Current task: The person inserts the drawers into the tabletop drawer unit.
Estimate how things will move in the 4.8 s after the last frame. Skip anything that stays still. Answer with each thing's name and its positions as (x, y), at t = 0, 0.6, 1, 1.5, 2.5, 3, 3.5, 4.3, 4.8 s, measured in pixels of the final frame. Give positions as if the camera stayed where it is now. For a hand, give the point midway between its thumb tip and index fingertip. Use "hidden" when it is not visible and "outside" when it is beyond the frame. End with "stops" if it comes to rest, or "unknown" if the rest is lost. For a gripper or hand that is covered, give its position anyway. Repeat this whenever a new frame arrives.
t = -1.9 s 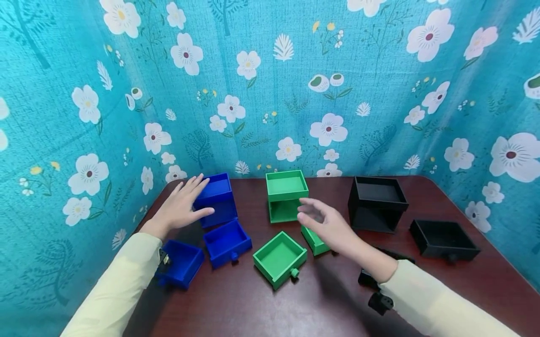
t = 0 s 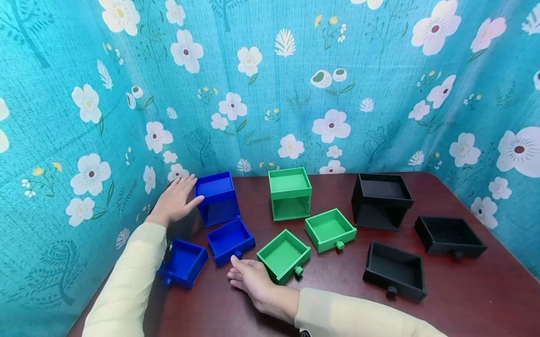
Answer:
blue drawer with knob: (231, 241) (231, 240) (231, 240) (230, 239) (229, 230) (226, 227) (224, 223) stops
right hand: (237, 261) (239, 255) (240, 253) (238, 253) (234, 244) (231, 239) (229, 235) stops

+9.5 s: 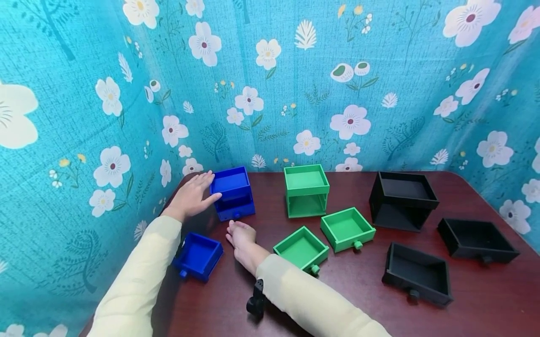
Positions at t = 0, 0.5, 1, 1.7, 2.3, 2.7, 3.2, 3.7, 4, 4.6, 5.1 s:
right hand: (235, 222) (223, 237) (221, 241) (226, 233) (228, 229) (230, 241) (224, 264) (212, 277) (209, 275) (204, 271) (206, 268)

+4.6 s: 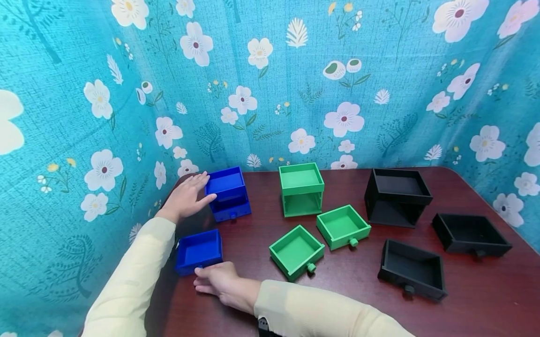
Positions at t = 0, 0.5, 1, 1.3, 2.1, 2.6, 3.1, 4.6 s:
blue drawer with knob: (199, 252) (201, 252) (203, 249) (205, 247) (219, 237) (226, 225) (231, 219) (230, 208)
right hand: (200, 272) (202, 269) (208, 266) (210, 264) (222, 255) (229, 243) (234, 236) (232, 223)

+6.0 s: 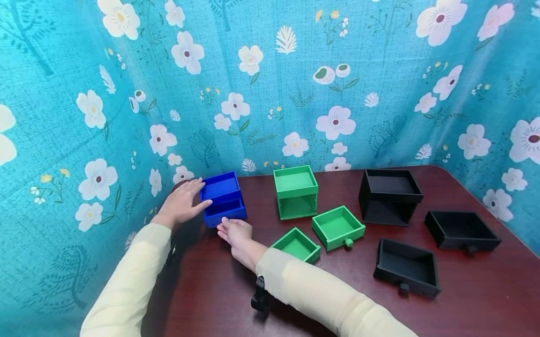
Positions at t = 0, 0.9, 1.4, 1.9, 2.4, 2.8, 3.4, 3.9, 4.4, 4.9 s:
right hand: (227, 220) (229, 214) (228, 211) (228, 210) (229, 211) (228, 215) (233, 223) (258, 222) (290, 224) (318, 241)

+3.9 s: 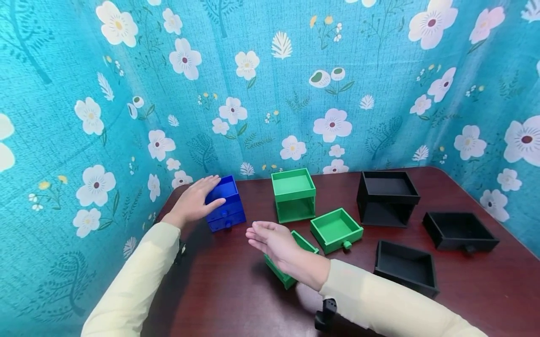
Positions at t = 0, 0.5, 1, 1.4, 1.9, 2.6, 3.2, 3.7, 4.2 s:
green drawer with knob: (289, 261) (289, 261) (289, 261) (289, 261) (289, 261) (289, 261) (289, 261) (296, 253) (298, 256)
left hand: (227, 190) (250, 188) (270, 186) (278, 184) (280, 183) (284, 185) stops
right hand: (256, 225) (288, 226) (316, 243) (326, 257) (321, 270) (315, 273) (309, 275) stops

